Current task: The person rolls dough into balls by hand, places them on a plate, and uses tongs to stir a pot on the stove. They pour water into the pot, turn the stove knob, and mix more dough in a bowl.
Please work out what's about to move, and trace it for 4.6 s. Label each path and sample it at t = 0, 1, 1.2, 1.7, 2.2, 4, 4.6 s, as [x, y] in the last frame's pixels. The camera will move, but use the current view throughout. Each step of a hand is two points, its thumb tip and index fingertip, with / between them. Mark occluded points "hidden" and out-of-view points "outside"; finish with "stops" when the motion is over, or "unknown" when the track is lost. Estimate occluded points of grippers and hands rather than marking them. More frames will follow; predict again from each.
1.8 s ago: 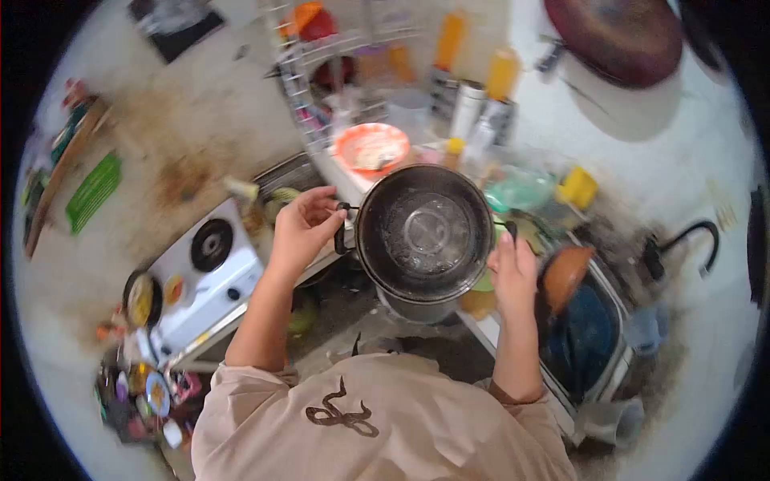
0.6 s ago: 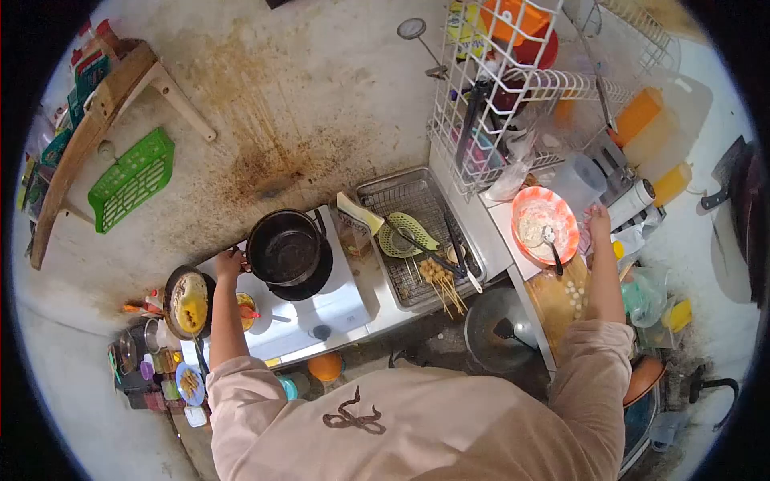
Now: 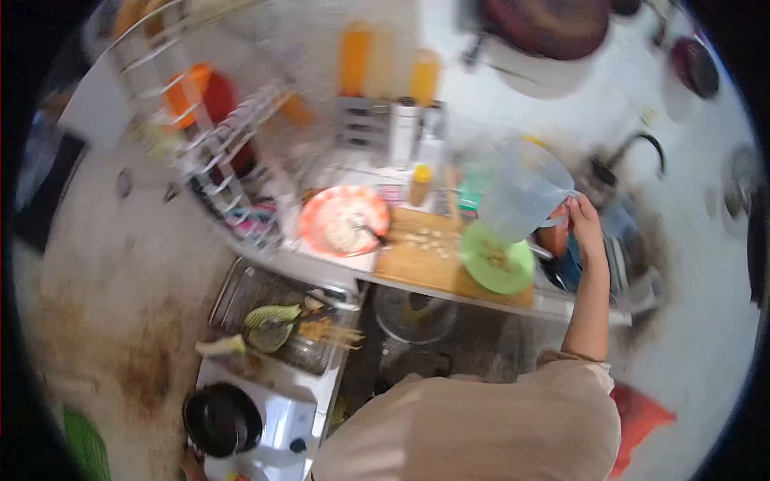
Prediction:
black two-handled pot: [217, 420] [247, 431] [229, 438] [221, 443] [212, 425] [229, 422] [229, 422]
large clear plastic measuring jug: [523, 190] [599, 251] [594, 247] [594, 250] [593, 250] [595, 248] [607, 247]
left hand: [187, 444]/[190, 443] [241, 426]/[233, 420] [245, 437]/[240, 432] [220, 414]/[210, 416] [205, 382]/[203, 389] [246, 344]/[225, 336] [600, 286]/[596, 287]
right hand: [573, 199]/[566, 203] [615, 258]/[604, 265] [612, 252]/[603, 253] [611, 249]/[603, 258] [608, 250]/[600, 260] stops

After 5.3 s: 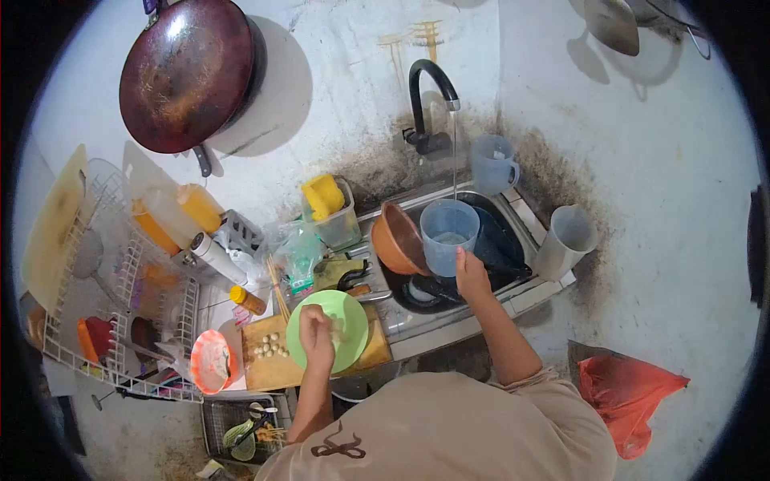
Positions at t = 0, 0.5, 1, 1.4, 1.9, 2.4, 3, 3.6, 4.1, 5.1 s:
left hand: [322, 316]/[323, 320] [316, 308]/[315, 310] [318, 307]/[319, 311] [311, 315]/[313, 316] [304, 322]/[310, 324] [304, 328]/[312, 330] [274, 350]/[271, 344] [285, 360]/[274, 349] [271, 357]/[265, 352] [259, 366]/[245, 351]
right hand: [461, 248]/[460, 259] [465, 246]/[465, 262] [461, 249]/[461, 259] [463, 250]/[463, 259] [466, 247]/[464, 257] [465, 248]/[464, 260] [468, 246]/[464, 261] [469, 242]/[467, 258] [469, 243]/[467, 259] [474, 238]/[472, 254]

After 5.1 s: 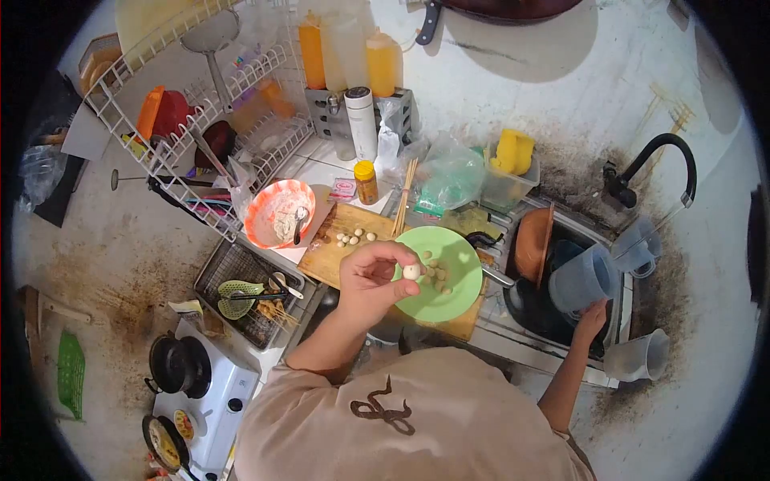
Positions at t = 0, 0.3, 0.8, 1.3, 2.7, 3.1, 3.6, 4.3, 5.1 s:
small white dough ball: [411, 272] [413, 273] [368, 222] hidden hidden hidden hidden hidden hidden
left hand: [416, 290]/[409, 260] [415, 290]/[411, 262] [366, 223]/[371, 213] [361, 254]/[358, 244] [428, 270]/[430, 251] [415, 256]/[422, 246] [411, 256]/[417, 254] [424, 279]/[424, 266] [398, 269]/[413, 263]

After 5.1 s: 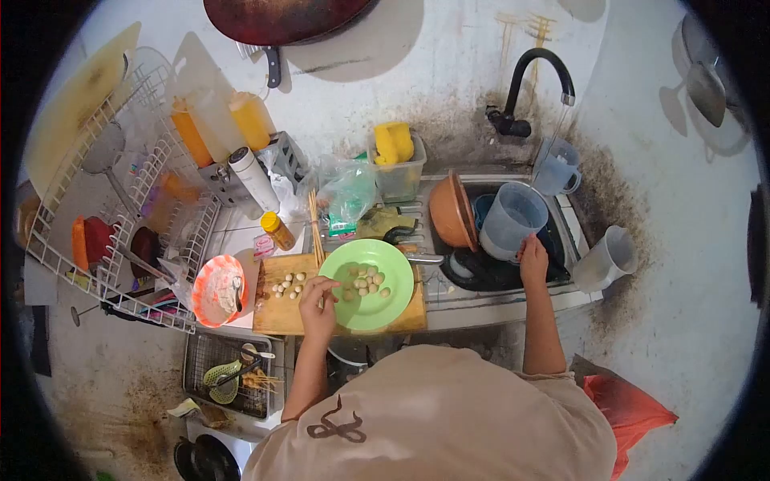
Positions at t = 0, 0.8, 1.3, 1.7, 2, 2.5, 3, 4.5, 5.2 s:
left hand: [327, 294]/[336, 284] [329, 299]/[337, 293] [325, 299]/[337, 298] [326, 296]/[330, 294] [314, 291]/[318, 284] [318, 292]/[327, 287] [333, 293]/[342, 290] [329, 292]/[340, 288] [315, 287]/[318, 284]

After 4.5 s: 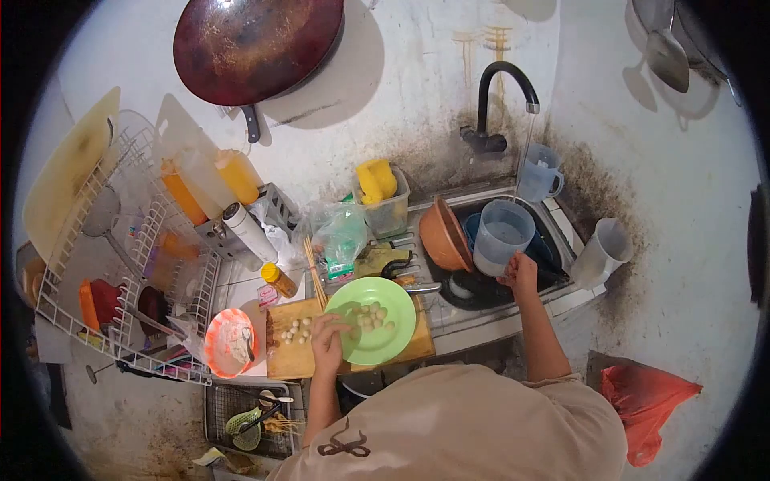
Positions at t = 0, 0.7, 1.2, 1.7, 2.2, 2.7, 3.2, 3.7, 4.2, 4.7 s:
large clear plastic measuring jug: [503, 237] [503, 238] [503, 237] [504, 237] [503, 238] [503, 238] [505, 238] [506, 237] [487, 234] [420, 275]
left hand: [336, 333]/[345, 328] [321, 330]/[323, 327] [330, 333]/[327, 330] [331, 334]/[328, 331] [330, 334]/[328, 328] [332, 334]/[327, 326] [318, 336]/[320, 328] [327, 343]/[326, 340] [325, 386]/[322, 384] outside/[338, 480]
right hand: [517, 250]/[515, 265] [517, 250]/[516, 265] [517, 250]/[516, 266] [517, 250]/[515, 265] [517, 251]/[515, 267] [517, 251]/[515, 266] [518, 251]/[515, 266] [522, 247]/[521, 261] [528, 238]/[533, 257] [482, 255]/[497, 279]

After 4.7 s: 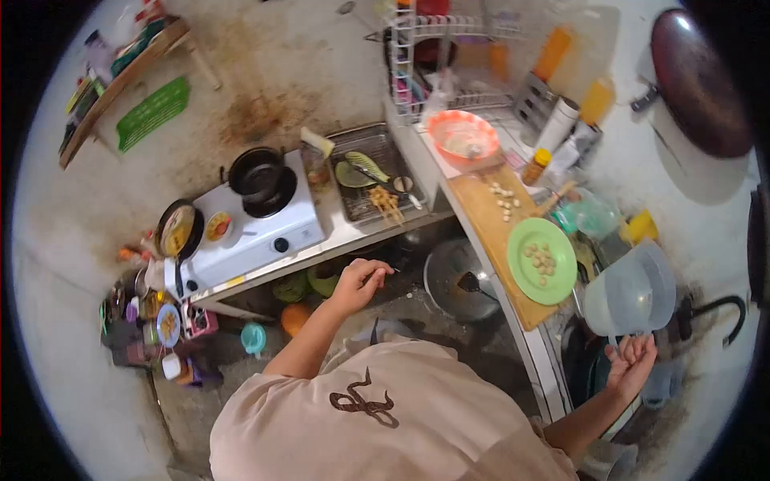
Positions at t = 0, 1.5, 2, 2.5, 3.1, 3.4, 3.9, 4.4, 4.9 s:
large clear plastic measuring jug: [629, 291] [253, 163] [251, 166] [250, 170] [255, 169] [256, 170] [255, 171] [254, 168] [248, 165]
left hand: [381, 271]/[388, 272] [227, 174]/[229, 180] [228, 176]/[229, 183] [228, 173]/[226, 181] [220, 219]/[219, 215] [217, 238]/[217, 234] [225, 222]/[225, 219] [225, 225]/[227, 221] [240, 230]/[243, 229]
right hand: [654, 335]/[638, 355] [267, 152]/[269, 157] [265, 152]/[267, 157] [264, 155]/[265, 160] [266, 152]/[269, 158] [267, 152]/[271, 158] [266, 153]/[272, 157] [263, 148]/[268, 153] [255, 143]/[263, 149]

